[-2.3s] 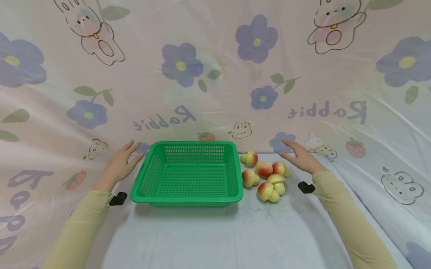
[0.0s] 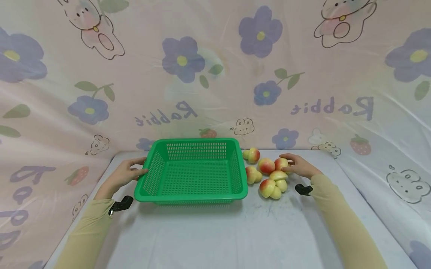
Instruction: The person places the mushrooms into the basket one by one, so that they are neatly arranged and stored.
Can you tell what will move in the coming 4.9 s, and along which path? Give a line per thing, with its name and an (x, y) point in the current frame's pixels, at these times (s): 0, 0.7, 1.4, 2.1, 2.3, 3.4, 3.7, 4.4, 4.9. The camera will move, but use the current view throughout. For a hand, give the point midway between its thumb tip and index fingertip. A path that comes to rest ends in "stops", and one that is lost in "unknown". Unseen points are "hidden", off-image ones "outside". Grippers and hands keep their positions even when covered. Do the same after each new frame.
red-capped yellow mushroom: (283, 165) (285, 161) (269, 143) (228, 145) (217, 147) (186, 161) (185, 162) (185, 165) (183, 166)
right hand: (284, 163) (286, 158) (272, 140) (232, 139) (221, 142) (189, 157) (189, 157) (190, 160) (189, 161)

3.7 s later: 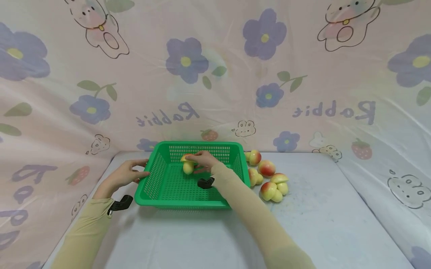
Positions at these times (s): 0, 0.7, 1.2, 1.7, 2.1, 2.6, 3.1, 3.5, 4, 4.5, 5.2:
red-capped yellow mushroom: (189, 164) (190, 166) (188, 168) (188, 169) (176, 182) stops
right hand: (190, 158) (192, 161) (190, 162) (192, 160) (200, 155) (211, 146) (217, 145) (224, 142) (239, 140) (268, 145) (291, 162)

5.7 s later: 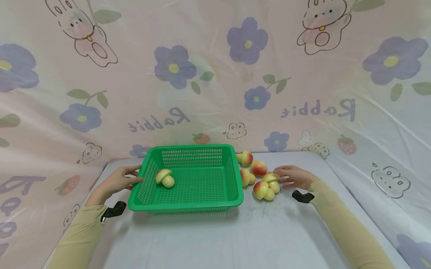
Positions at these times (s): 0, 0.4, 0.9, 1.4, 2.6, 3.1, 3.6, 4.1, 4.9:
red-capped yellow mushroom: (272, 181) (272, 181) (271, 180) (271, 180) (279, 170) (269, 163) (242, 155) (214, 157) (189, 162)
right hand: (278, 172) (275, 174) (274, 175) (275, 176) (281, 166) (272, 158) (244, 149) (214, 153) (189, 157)

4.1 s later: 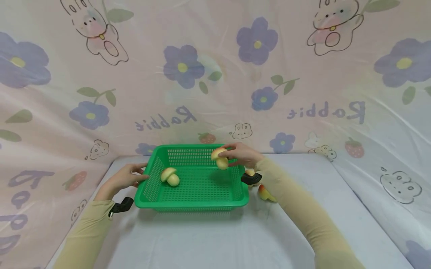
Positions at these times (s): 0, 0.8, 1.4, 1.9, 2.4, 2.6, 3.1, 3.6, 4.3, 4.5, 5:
red-capped yellow mushroom: (220, 158) (195, 161) (190, 166) (188, 170) (188, 169) (188, 169) (186, 170) stops
right hand: (220, 153) (195, 156) (189, 162) (188, 164) (189, 164) (189, 164) (188, 164) (189, 163) (199, 151) (203, 149) (214, 140)

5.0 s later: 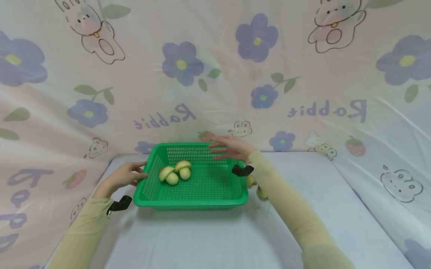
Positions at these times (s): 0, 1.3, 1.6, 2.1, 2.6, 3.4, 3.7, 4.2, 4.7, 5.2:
red-capped yellow mushroom: (261, 194) (261, 194) (261, 194) (261, 194) (261, 194) (261, 194) (267, 190) (268, 189) (269, 189) (276, 178)
right hand: (213, 138) (275, 156) (285, 162) (283, 174) (277, 181) (271, 185) (270, 187) (270, 188) (272, 188) (279, 177)

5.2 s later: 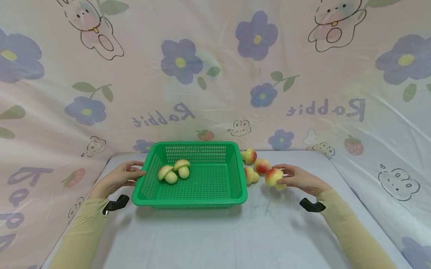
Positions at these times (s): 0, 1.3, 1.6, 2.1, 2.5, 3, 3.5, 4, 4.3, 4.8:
red-capped yellow mushroom: (275, 178) (259, 163) (245, 160) (225, 158) (210, 157) (204, 159) (199, 160) (199, 160) (199, 162) (199, 165)
right hand: (278, 176) (263, 161) (249, 158) (227, 155) (212, 152) (205, 154) (199, 157) (199, 158) (200, 159) (199, 163)

